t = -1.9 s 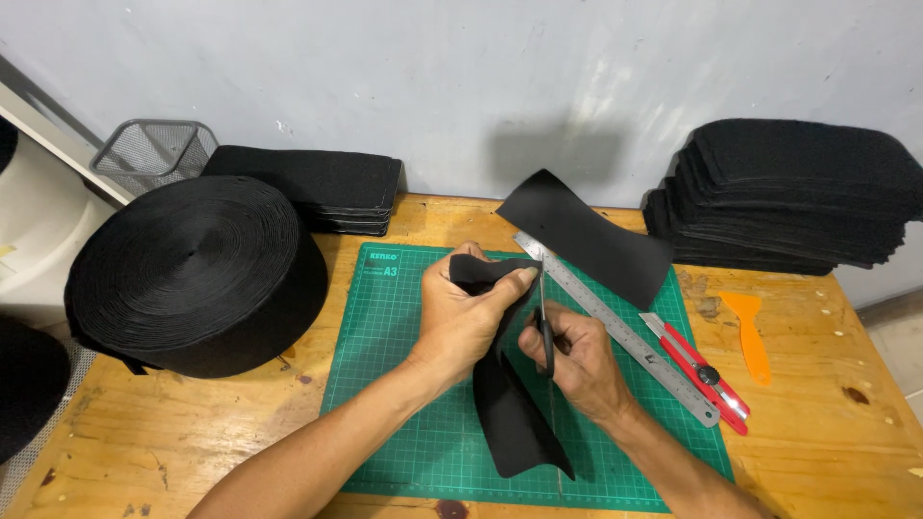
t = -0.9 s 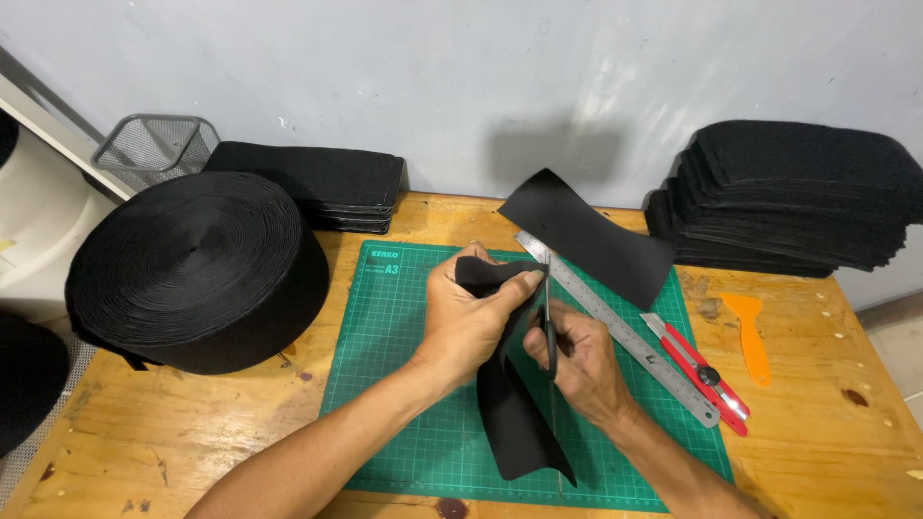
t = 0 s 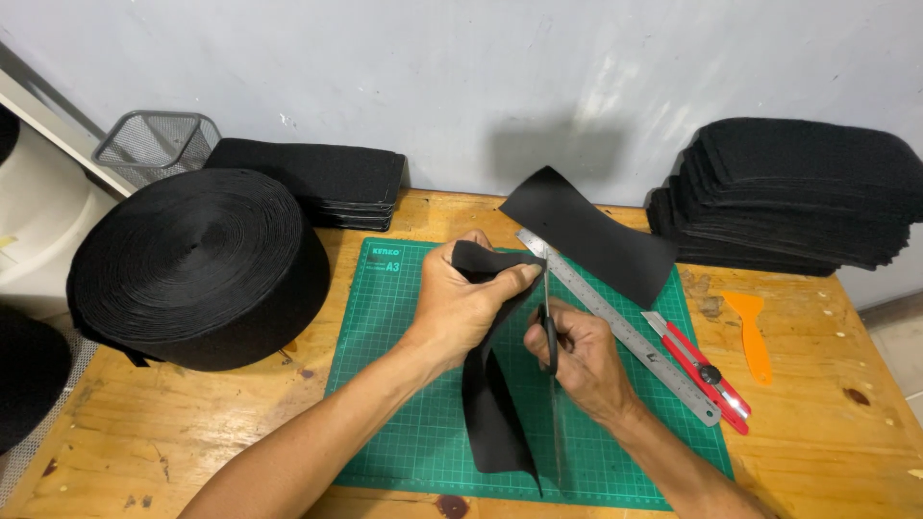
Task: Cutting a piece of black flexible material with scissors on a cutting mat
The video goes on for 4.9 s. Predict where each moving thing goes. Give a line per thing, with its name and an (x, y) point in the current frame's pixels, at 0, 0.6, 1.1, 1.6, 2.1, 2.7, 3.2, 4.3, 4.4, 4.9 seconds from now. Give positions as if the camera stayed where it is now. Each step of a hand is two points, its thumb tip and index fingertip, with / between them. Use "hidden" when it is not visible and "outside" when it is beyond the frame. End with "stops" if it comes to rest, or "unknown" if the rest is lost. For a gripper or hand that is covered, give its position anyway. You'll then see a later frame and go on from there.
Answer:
black fabric strip: (480, 360) (469, 358) (457, 356) (454, 355) (455, 356) (444, 351) (444, 354) (430, 348) (428, 348) (414, 343)
left hand: (527, 269)/(495, 279) (524, 268)/(493, 276) (519, 267)/(490, 269) (524, 266)/(496, 268) (521, 266)/(493, 269) (517, 269)/(492, 270) (520, 274)/(492, 274) (517, 276)/(496, 273) (516, 277)/(496, 272) (506, 283)/(489, 277)
right hand: (521, 327)/(538, 366) (518, 327)/(531, 365) (515, 331)/(531, 368) (518, 331)/(534, 371) (515, 333)/(533, 373) (513, 335)/(533, 374) (512, 338)/(532, 374) (507, 341)/(528, 369) (507, 341)/(530, 368) (504, 353)/(529, 378)

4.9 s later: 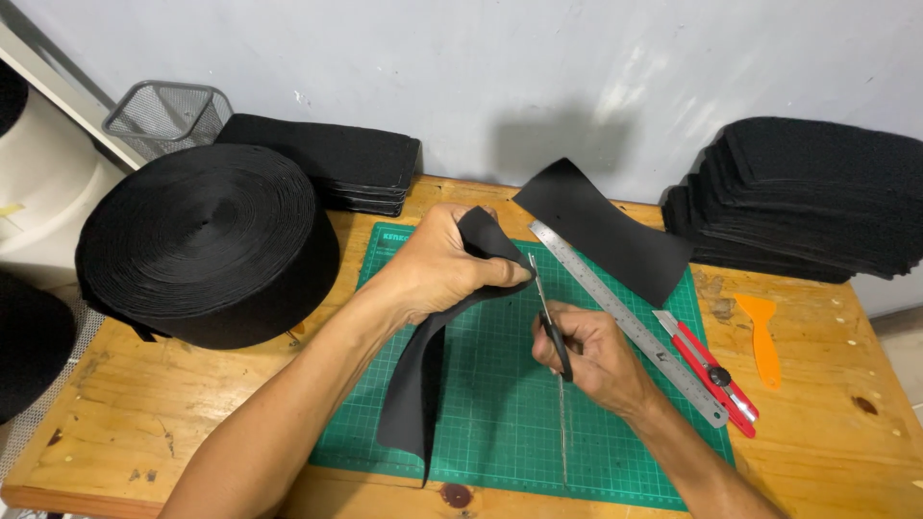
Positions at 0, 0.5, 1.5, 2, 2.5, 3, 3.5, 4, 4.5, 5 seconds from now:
black fabric strip: (428, 332) (435, 335) (425, 330) (424, 330) (421, 327) (419, 327) (420, 328) (417, 327) (415, 326) (456, 313)
black-handled scissors: (547, 316) (547, 316) (543, 318) (542, 319) (537, 320) (539, 321) (538, 323) (538, 321) (541, 322) (568, 294)
left hand: (525, 275)/(508, 267) (526, 271)/(507, 267) (518, 273)/(499, 266) (517, 277)/(500, 268) (515, 281)/(500, 270) (517, 285)/(502, 272) (517, 288)/(506, 274) (514, 287)/(505, 270) (514, 285)/(507, 270) (516, 241)/(496, 238)
right hand: (518, 345)/(541, 372) (517, 337)/(536, 366) (516, 348)/(545, 377) (516, 347)/(538, 376) (514, 341)/(539, 376) (519, 344)/(543, 381) (516, 348)/(542, 380) (513, 346)/(550, 378) (514, 346)/(554, 375) (550, 308)/(558, 344)

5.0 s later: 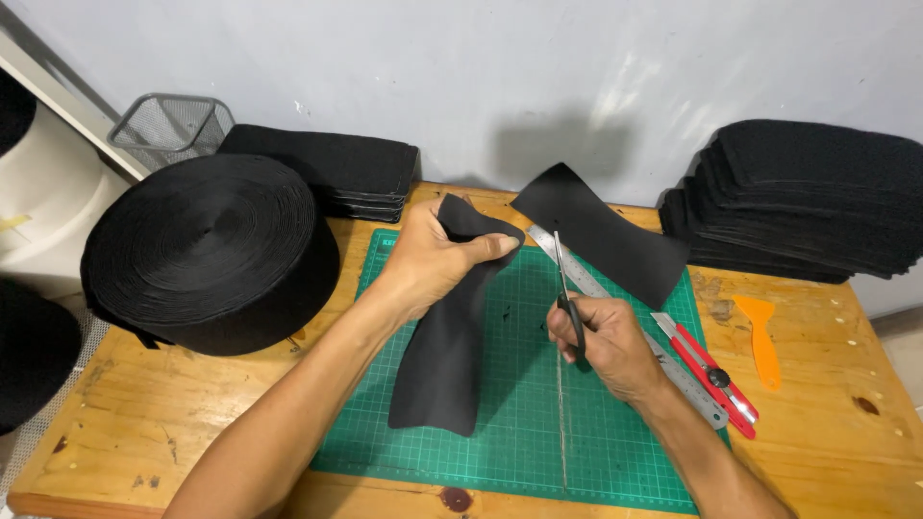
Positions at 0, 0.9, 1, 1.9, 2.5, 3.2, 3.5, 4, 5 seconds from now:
black fabric strip: (453, 317) (472, 342) (464, 341) (441, 338) stops
black-handled scissors: (564, 297) (566, 305) (566, 306) (553, 315) (545, 316) stops
left hand: (511, 245)/(491, 243) (546, 264)/(535, 242) (545, 265)/(538, 240) (525, 270)/(529, 237) (520, 268)/(523, 237) stops
right hand: (546, 310)/(555, 347) (541, 320)/(554, 345) (546, 319)/(557, 351) (534, 331)/(546, 358) (519, 333)/(541, 360) (520, 332)/(549, 362) (521, 338)/(548, 371) (521, 338)/(551, 372) (517, 334)/(546, 365)

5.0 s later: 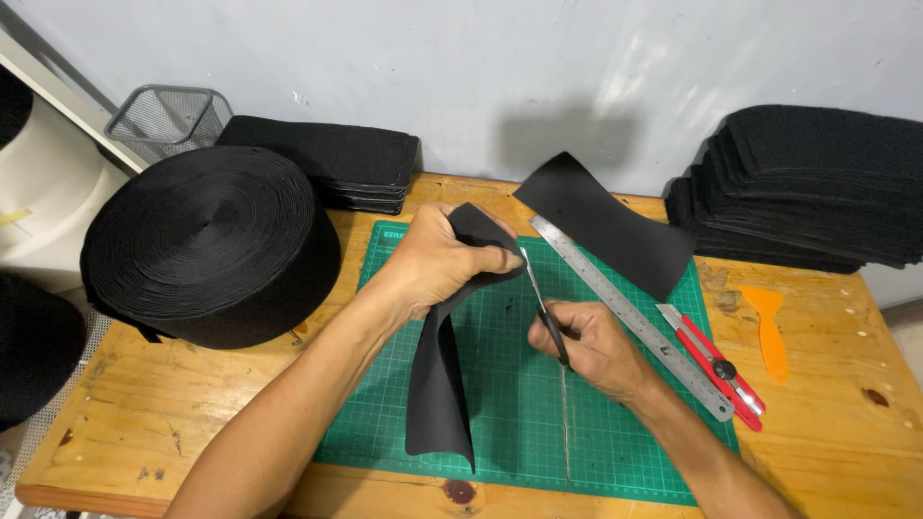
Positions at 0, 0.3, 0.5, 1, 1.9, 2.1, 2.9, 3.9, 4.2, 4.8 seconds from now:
black fabric strip: (436, 327) (476, 317) (499, 329) (515, 346) (500, 342) (494, 340) (480, 340) (477, 342) (480, 341) (471, 338)
black-handled scissors: (542, 307) (567, 291) (574, 282) (583, 278) (575, 296) (566, 297) stops
left hand: (517, 262)/(519, 233) (523, 227)/(515, 216) (521, 230)/(500, 231) (549, 256)/(526, 249) (533, 242)/(498, 251) (533, 246)/(498, 252) (522, 247)/(496, 249) stops
right hand: (519, 327)/(549, 358) (546, 301)/(559, 338) (555, 289)/(556, 319) (562, 284)/(565, 315) (545, 303)/(558, 336) (540, 310)/(561, 339) (537, 316)/(562, 346) (539, 316)/(559, 350) (539, 316)/(557, 348) (533, 318)/(566, 349)

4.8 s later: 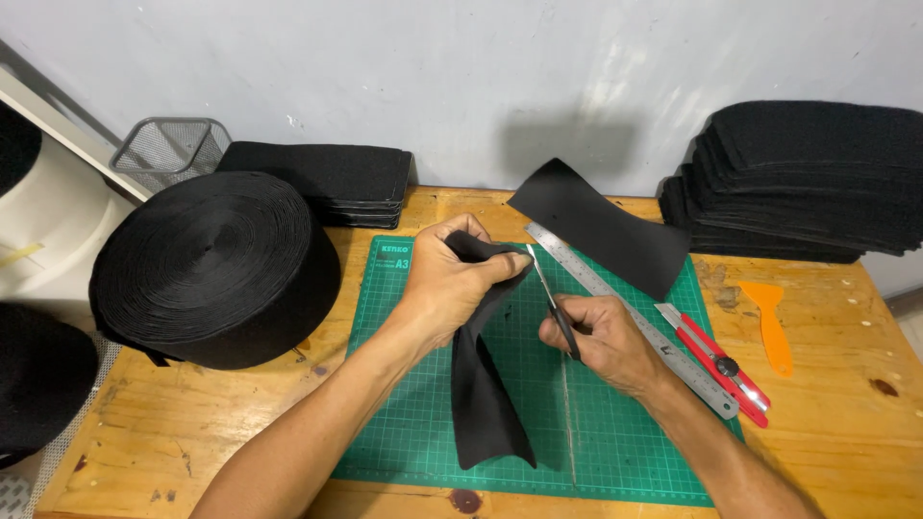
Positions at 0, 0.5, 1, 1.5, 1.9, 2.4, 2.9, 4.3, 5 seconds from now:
black fabric strip: (467, 347) (459, 347) (478, 333) (487, 387) (464, 365) (461, 356) (518, 307) (481, 293) (483, 302)
black-handled scissors: (554, 304) (552, 307) (615, 256) (604, 271) (571, 274) (573, 268) (597, 271) (554, 305) (551, 307)
left hand: (516, 258)/(491, 257) (513, 260)/(490, 256) (515, 251)/(498, 245) (560, 336)/(545, 303) (533, 314)/(527, 310) (531, 298)/(540, 294) (556, 324)/(542, 309) (518, 255)/(525, 259) (520, 260)/(530, 266)
right hand: (528, 325)/(563, 354) (529, 327)/(563, 358) (600, 260)/(590, 301) (563, 293)/(587, 261) (549, 310)/(571, 282) (547, 307)/(573, 282) (560, 292)/(592, 272) (526, 325)/(558, 349) (524, 328)/(554, 350)

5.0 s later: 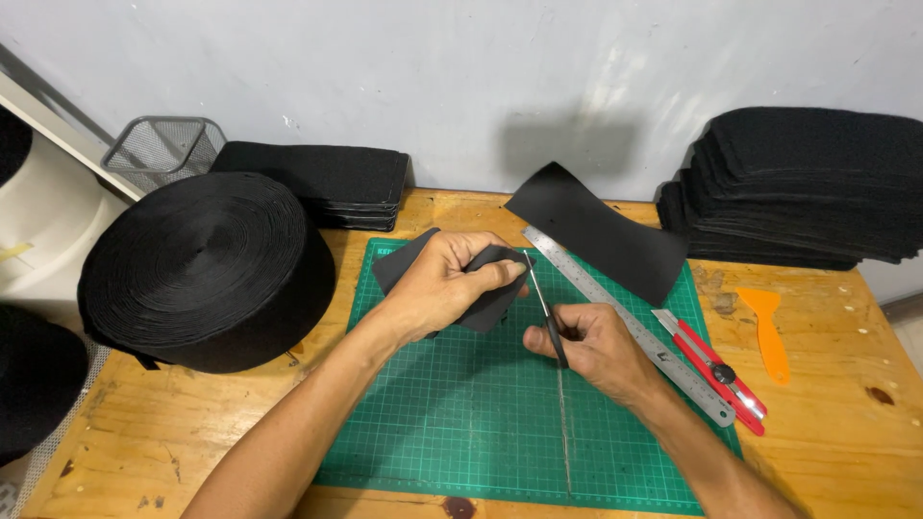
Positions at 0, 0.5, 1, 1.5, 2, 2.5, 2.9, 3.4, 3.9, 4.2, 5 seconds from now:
black fabric strip: (479, 308) (479, 309) (487, 312) (501, 323) (508, 326) (505, 326) (502, 328) (490, 322) (476, 321) (467, 321) (450, 326)
black-handled scissors: (548, 313) (546, 313) (548, 314) (549, 317) (552, 318) (551, 317) (552, 319) (548, 319) (543, 320) (540, 323) (536, 329)
left hand: (516, 266)/(526, 272) (518, 267)/(527, 277) (519, 269)/(526, 274) (530, 272)/(536, 277) (535, 276)/(540, 278) (538, 270)/(537, 285) (540, 276)/(533, 291) (533, 276)/(524, 292) (526, 281)/(515, 293) (520, 284)/(514, 292) (504, 296)/(505, 304)
right hand: (520, 334)/(551, 357) (516, 341)/(547, 358) (517, 340)/(547, 361) (520, 331)/(536, 362) (518, 329)/(543, 365) (527, 330)/(554, 357) (532, 333)/(549, 360) (527, 337)/(542, 363) (521, 344)/(542, 366) (518, 347)/(550, 371) (512, 356)/(538, 380)

